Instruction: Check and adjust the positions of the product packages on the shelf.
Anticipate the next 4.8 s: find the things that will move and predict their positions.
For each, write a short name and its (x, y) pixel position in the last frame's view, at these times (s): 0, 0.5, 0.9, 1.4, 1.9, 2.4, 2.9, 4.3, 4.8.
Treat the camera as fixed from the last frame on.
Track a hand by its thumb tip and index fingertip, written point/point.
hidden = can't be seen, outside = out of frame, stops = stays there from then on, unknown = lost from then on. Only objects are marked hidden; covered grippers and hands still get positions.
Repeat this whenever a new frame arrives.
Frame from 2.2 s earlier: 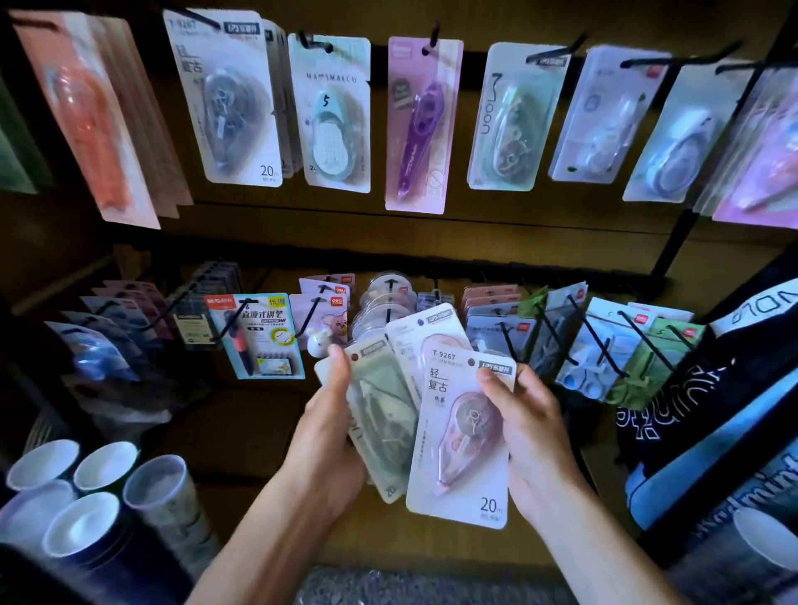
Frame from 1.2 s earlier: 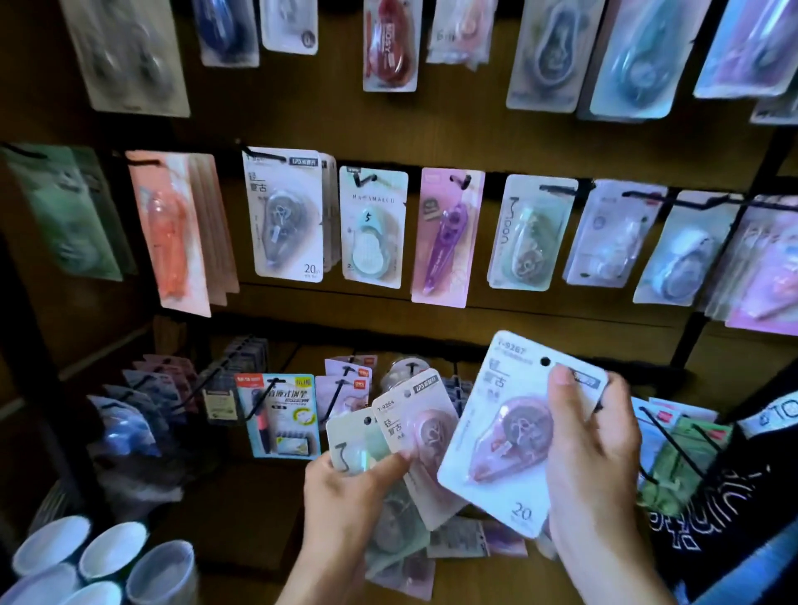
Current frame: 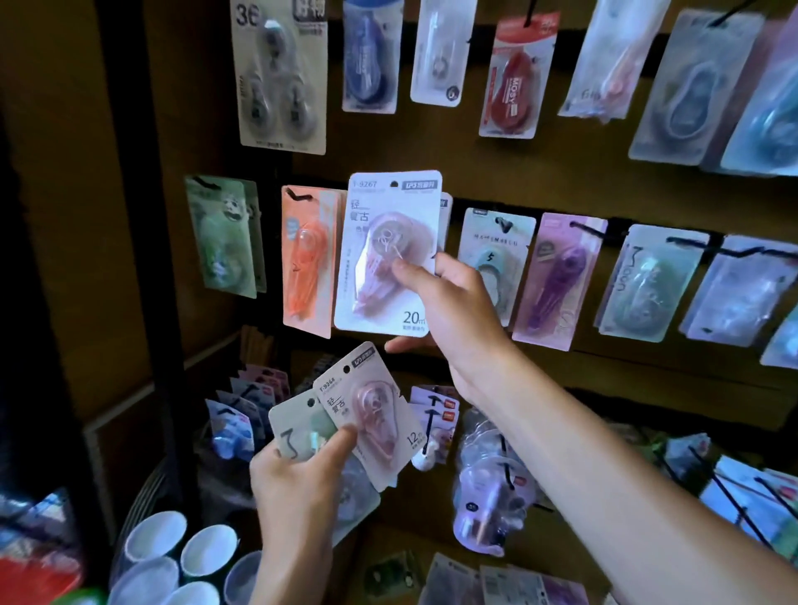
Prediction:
pink 20m correction tape pack: (388, 254) (391, 266) (387, 254) (405, 256) (410, 252) (410, 252) hidden hidden hidden
pink 12m correction tape pack: (370, 415) (360, 415) (363, 416) (371, 414) (433, 427) (481, 395) (416, 251) (408, 249) (408, 249)
green Moon correction tape pack: (324, 468) (318, 470) (322, 471) (325, 469) (368, 453) (377, 428) (372, 429) (406, 388) (599, 359)
left hand: (353, 425)/(347, 420) (345, 424)/(335, 417) (349, 426)/(339, 418) (354, 424)/(342, 417) (393, 445)/(399, 413) (397, 412)/(393, 398) (385, 406)/(380, 395) (370, 400)/(386, 390) (475, 436)/(487, 440)
right hand: (393, 259)/(388, 271) (400, 274)/(396, 291) (415, 274)/(400, 286) (412, 308)/(413, 314) (424, 430)/(418, 403) (474, 395)/(469, 376) (408, 256)/(409, 248) (407, 416)/(408, 386) (628, 392)/(621, 369)

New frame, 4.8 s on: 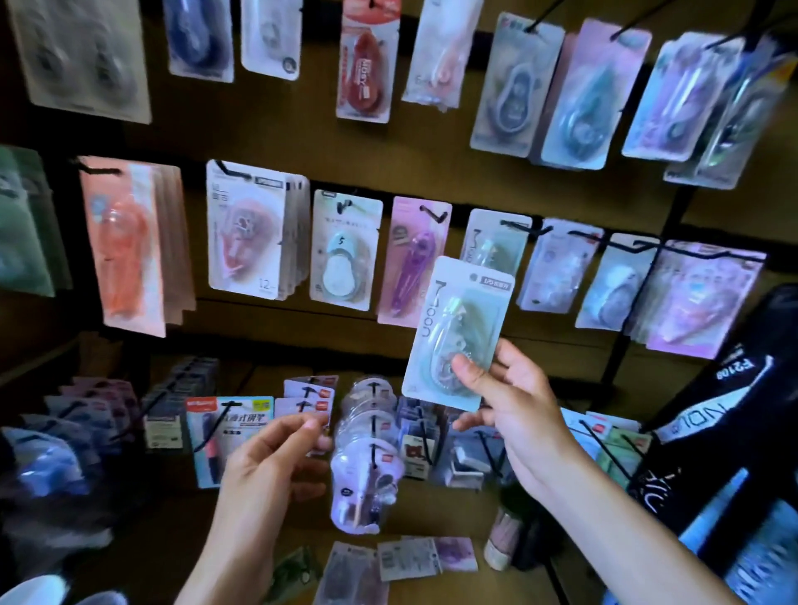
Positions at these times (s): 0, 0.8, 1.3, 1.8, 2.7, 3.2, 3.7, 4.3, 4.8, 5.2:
green Moon correction tape pack: (458, 333) (531, 288) (532, 295) (533, 294) (477, 259) stops
green panda correction tape pack: (289, 575) (289, 575) (289, 575) (289, 575) (289, 575) (289, 575) (289, 575) (306, 596) (294, 587) (300, 596)
pink Moon correction tape pack: (370, 583) (370, 583) (370, 583) (370, 583) (370, 583) (370, 583) (370, 583) (356, 592) (343, 601) outside
left hand: (321, 422)/(334, 424) (380, 448)/(392, 445) (380, 447)/(390, 445) (376, 447)/(387, 445) (364, 455)/(368, 439) outside (314, 599)/(305, 596) outside outside/(307, 587) outside
right hand: (453, 361)/(453, 340) (550, 306)/(546, 294) (551, 309)/(546, 299) (555, 302)/(550, 296) (482, 329)/(486, 341) (416, 599)/(425, 596) (408, 600)/(394, 575) (334, 595)/(356, 599) (334, 588)/(333, 570) outside

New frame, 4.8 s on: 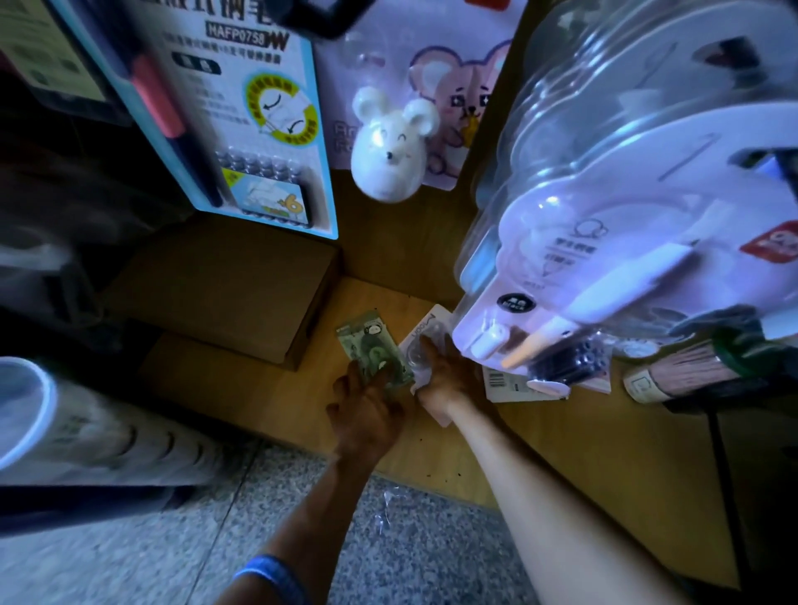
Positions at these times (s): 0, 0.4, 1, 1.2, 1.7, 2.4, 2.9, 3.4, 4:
green panda correction tape pack: (374, 352) (385, 364) (414, 435) (426, 480) (433, 520) hidden hidden hidden hidden
pink Moon correction tape pack: (434, 393) (420, 416) (451, 437) (463, 477) (500, 496) hidden hidden hidden hidden
left hand: (401, 401)/(389, 361) (399, 401)/(392, 401) (423, 465)/(395, 446) (430, 480)/(400, 468) (427, 499)/(418, 460) unknown
right hand: (423, 376)/(423, 352) (420, 427)/(410, 411) (429, 468)/(445, 434) (448, 480)/(470, 447) (490, 466)/(510, 452) unknown

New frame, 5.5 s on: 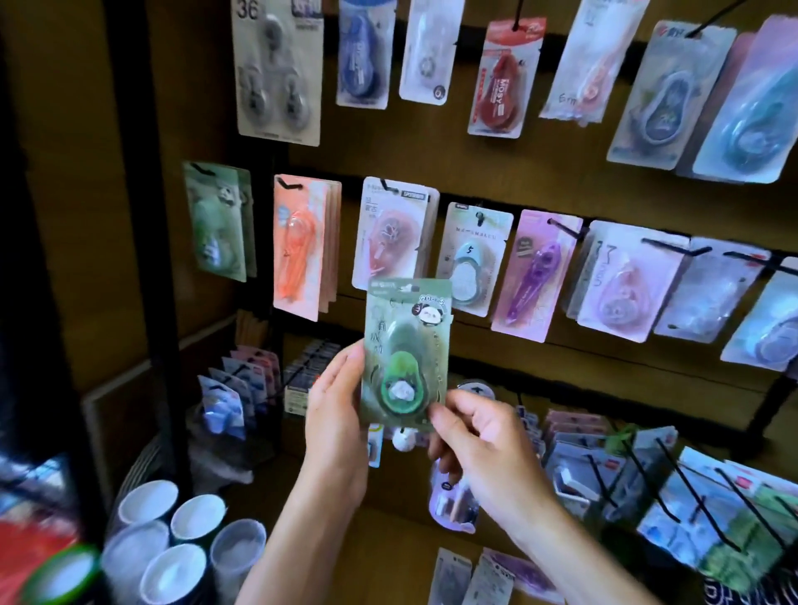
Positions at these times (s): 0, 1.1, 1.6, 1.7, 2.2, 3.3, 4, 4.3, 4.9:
green panda correction tape pack: (407, 354) (221, 220) (214, 226) stops
lavender Moon correction tape pack: (450, 579) (450, 579) (450, 579) (450, 579) (450, 579) outside outside outside outside
light blue correction tape pack marked 5: (489, 583) (489, 583) (489, 583) (489, 583) (489, 583) outside outside outside outside
purple pen-style correction tape pack: (524, 575) (524, 575) (524, 575) (524, 575) (524, 575) (524, 575) (524, 575) (520, 573) outside
left hand: (357, 354)/(377, 347) (191, 394)/(146, 340) (375, 484)/(377, 445) (424, 554)/(429, 518) outside outside outside outside outside
right hand: (425, 400)/(414, 425) (234, 273)/(219, 279) (405, 492)/(399, 488) outside/(442, 588) outside outside (482, 586)/(488, 575) (515, 596)/(516, 558) outside

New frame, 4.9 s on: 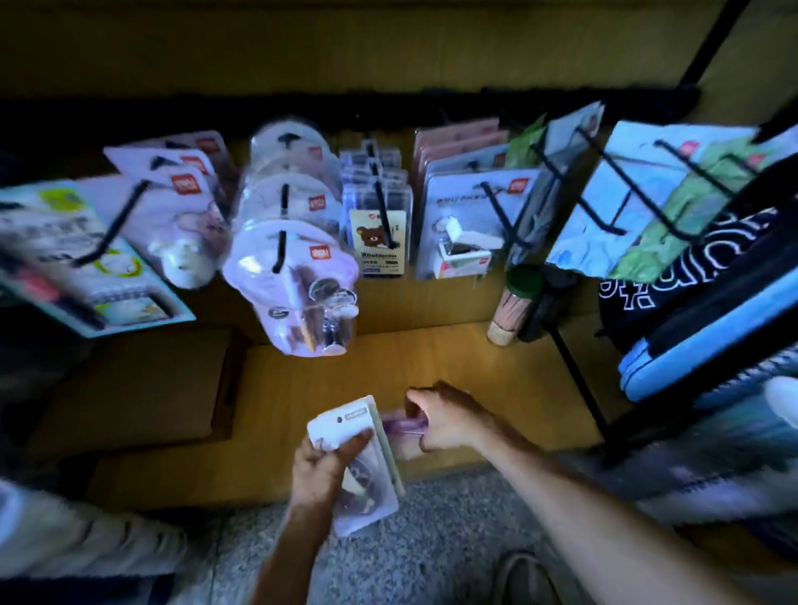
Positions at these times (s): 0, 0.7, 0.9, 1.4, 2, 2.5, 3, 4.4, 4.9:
lavender Moon correction tape pack: (354, 467) (203, 514) (19, 487) outside (43, 385) (106, 380) (97, 381) (398, 176) (453, 157)
light blue correction tape pack marked 5: (389, 452) (302, 529) (123, 500) (55, 337) (110, 335) (169, 335) (160, 337) (239, 202) (246, 180)
purple pen-style correction tape pack: (405, 430) (352, 363) (36, 190) hidden hidden hidden outside outside outside
left hand: (370, 440)/(357, 429) (267, 488)/(280, 395) (94, 434)/(98, 339) outside (21, 264)/(4, 237) (90, 275)/(78, 243) (82, 264)/(55, 242) (206, 264)/(246, 239) (252, 259)/(256, 226)
right hand: (423, 444)/(417, 420) (369, 339)/(277, 279) (43, 231)/outside unknown

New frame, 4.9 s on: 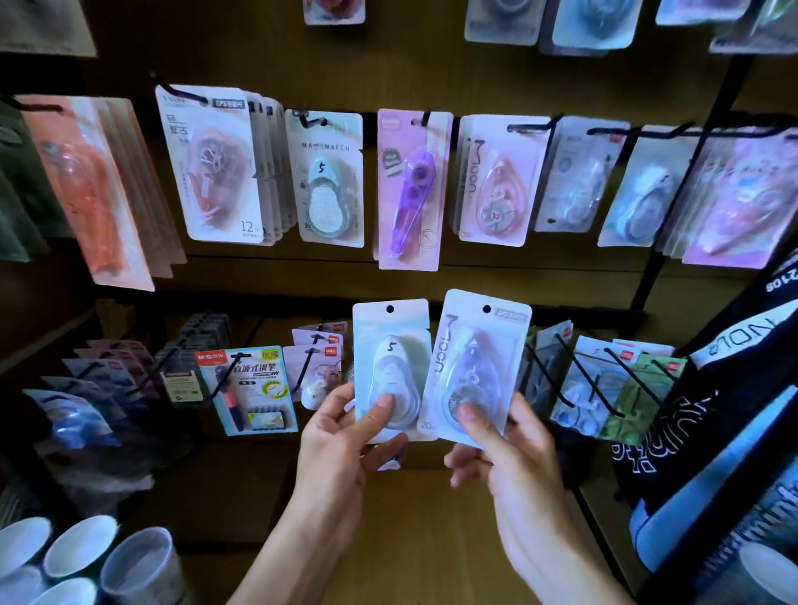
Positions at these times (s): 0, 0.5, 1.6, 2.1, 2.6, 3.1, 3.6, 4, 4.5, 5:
lavender Moon correction tape pack: (474, 369) (468, 364) (339, 274) (188, 171) (278, 225) (487, 213) (556, 185) (522, 186) (498, 175) (498, 175)
light blue correction tape pack marked 5: (393, 371) (387, 367) (173, 290) (28, 310) (92, 299) (315, 286) (377, 296) (386, 302) (381, 302) (405, 299)
left hand: (391, 402)/(386, 385) (386, 400)/(381, 383) (162, 323)/(160, 312) (20, 349)/(14, 331) (87, 340)/(90, 316) (306, 320)/(301, 300) (366, 329)/(359, 307) (376, 333)/(368, 310) (367, 335)/(362, 311) (370, 344)/(380, 320)
right hand: (454, 413)/(458, 391) (449, 421)/(450, 400) (352, 324)/(348, 324) (206, 227)/(207, 229) (294, 276)/(294, 275) (485, 268)/(479, 263) (557, 240)/(548, 246) (519, 219)/(515, 234) (469, 288)/(459, 306) (440, 322)/(424, 322)

